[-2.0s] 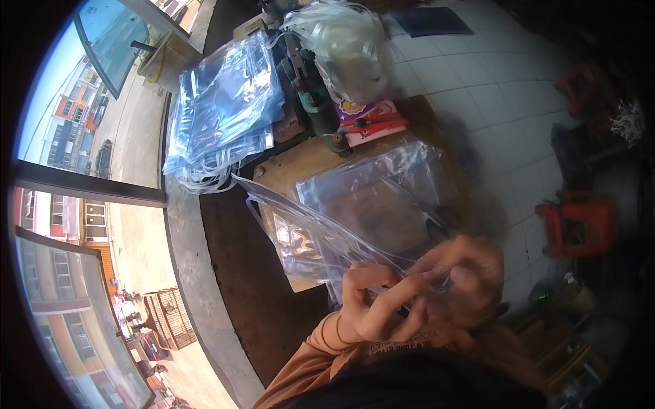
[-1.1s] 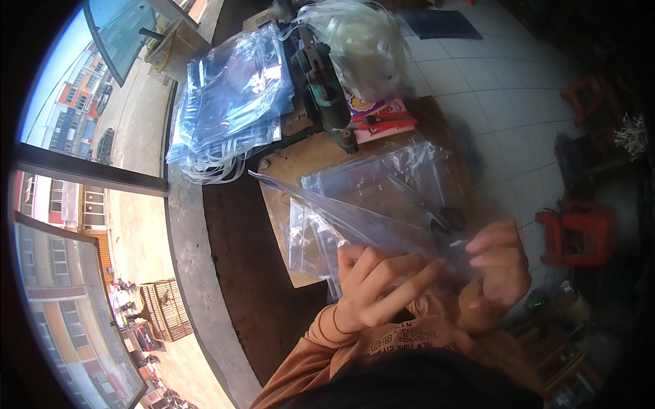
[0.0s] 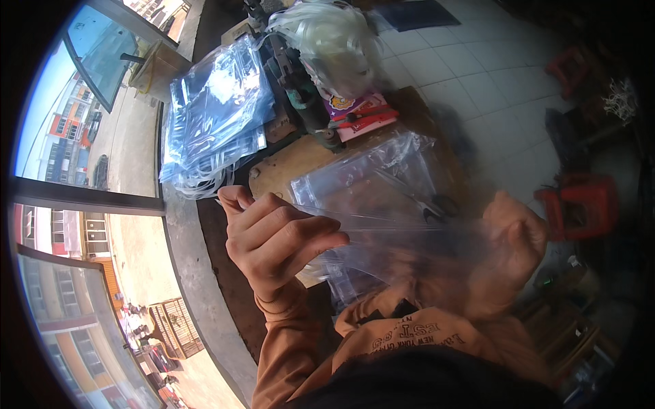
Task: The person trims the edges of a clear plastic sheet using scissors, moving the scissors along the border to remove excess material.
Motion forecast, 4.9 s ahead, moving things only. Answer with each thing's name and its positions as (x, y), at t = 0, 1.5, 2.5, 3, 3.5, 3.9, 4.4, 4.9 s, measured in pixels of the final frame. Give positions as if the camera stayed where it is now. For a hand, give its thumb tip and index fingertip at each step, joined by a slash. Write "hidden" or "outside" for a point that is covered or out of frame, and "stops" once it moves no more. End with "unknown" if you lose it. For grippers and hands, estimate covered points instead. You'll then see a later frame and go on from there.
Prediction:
clear plastic bag with handles: (374, 245) (320, 232) (348, 231) (344, 226) (346, 220) (346, 221) (349, 224) (349, 229)
black-handled scissors: (420, 200) (421, 197) (426, 260) (426, 261) (427, 258) (428, 256) (448, 235) (436, 212)
left hand: (354, 244)/(327, 230) (343, 250)/(339, 254) (396, 248)/(398, 232) (383, 246)/(401, 233) (387, 248)/(403, 224) (386, 256)/(404, 230) (386, 265)/(405, 238) (392, 269)/(408, 241)
right hand: (521, 226)/(492, 235) (438, 218)/(435, 191) (434, 276)/(408, 262) (430, 282)/(416, 269) (432, 279)/(418, 267) (436, 281)/(417, 265) (433, 264)/(429, 245) (418, 245)/(422, 223)

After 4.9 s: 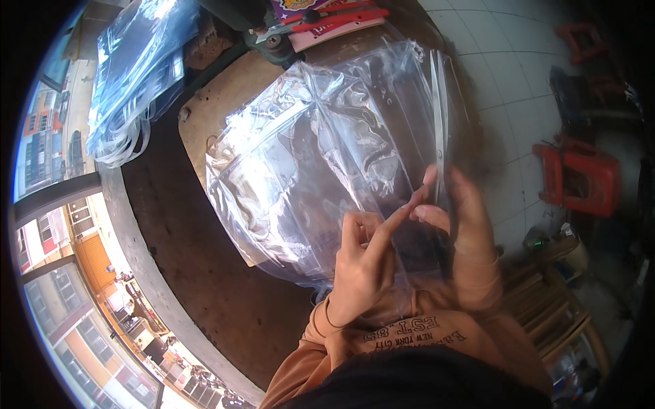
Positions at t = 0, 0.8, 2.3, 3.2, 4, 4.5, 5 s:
clear plastic bag with handles: (312, 182) (322, 175) (333, 182) (333, 184) (336, 183) (338, 180) (331, 177)
black-handled scissors: (442, 158) (416, 170) (439, 217) (446, 218) (447, 218) (447, 209) (433, 190)
left hand: (377, 242)/(403, 205) (387, 216)/(402, 169) (403, 158)/(403, 156) (404, 153)/(410, 156) (410, 151)/(409, 147) (406, 149)/(408, 143) (395, 137)/(391, 120)
right hand: (417, 210)/(425, 176) (403, 213)/(397, 172) (441, 272)/(447, 252) (440, 264)/(460, 233) (436, 270)/(445, 245) (453, 270)/(447, 237) (439, 249)/(439, 225)

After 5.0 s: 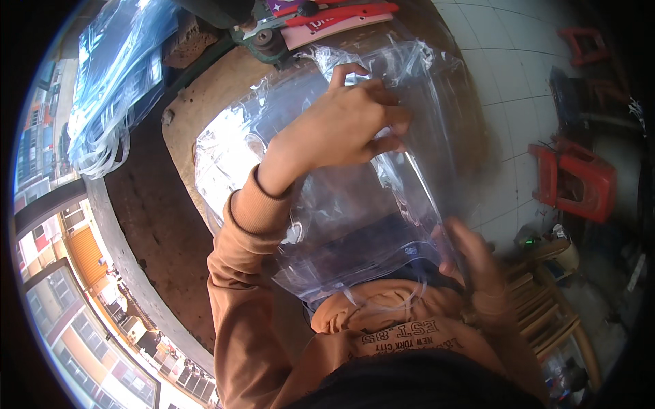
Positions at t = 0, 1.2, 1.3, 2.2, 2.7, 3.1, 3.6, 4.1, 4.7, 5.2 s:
clear plastic bag with handles: (325, 189) (325, 193) (325, 193) (319, 186) (307, 188) (306, 197) (298, 208) (298, 209) (327, 187) (324, 186)
black-handled scissors: (435, 210) (431, 196) (430, 195) (477, 178) (475, 105) (472, 96) stops
left hand: (396, 147)/(394, 128) (410, 149)/(402, 101) (410, 149)/(403, 100) (400, 167)/(390, 139) (398, 226)/(405, 220) (390, 213)/(399, 209) (366, 200)/(371, 196) (329, 149)/(340, 140) (50, 255)/(52, 255) (156, 242)/(153, 228)
right hand: (436, 267)/(437, 237) (441, 238)/(428, 217) (441, 237)/(427, 215) (463, 221)/(469, 187) (475, 115)/(483, 98) (433, 220)/(451, 186) (397, 231)/(415, 227) (371, 248)/(376, 244) (415, 238)/(425, 234) (421, 212)/(422, 204)

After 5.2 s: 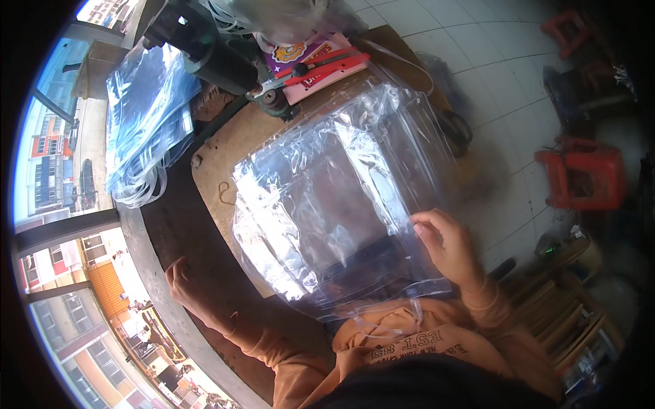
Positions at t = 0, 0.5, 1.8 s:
clear plastic bag with handles: (330, 215) (328, 217) (291, 237)
left hand: (186, 269)/(184, 257) (200, 260)/(194, 248) (299, 363)/(310, 353)
right hand: (415, 229)/(415, 221) (416, 226)/(417, 219) (386, 256)/(381, 245)

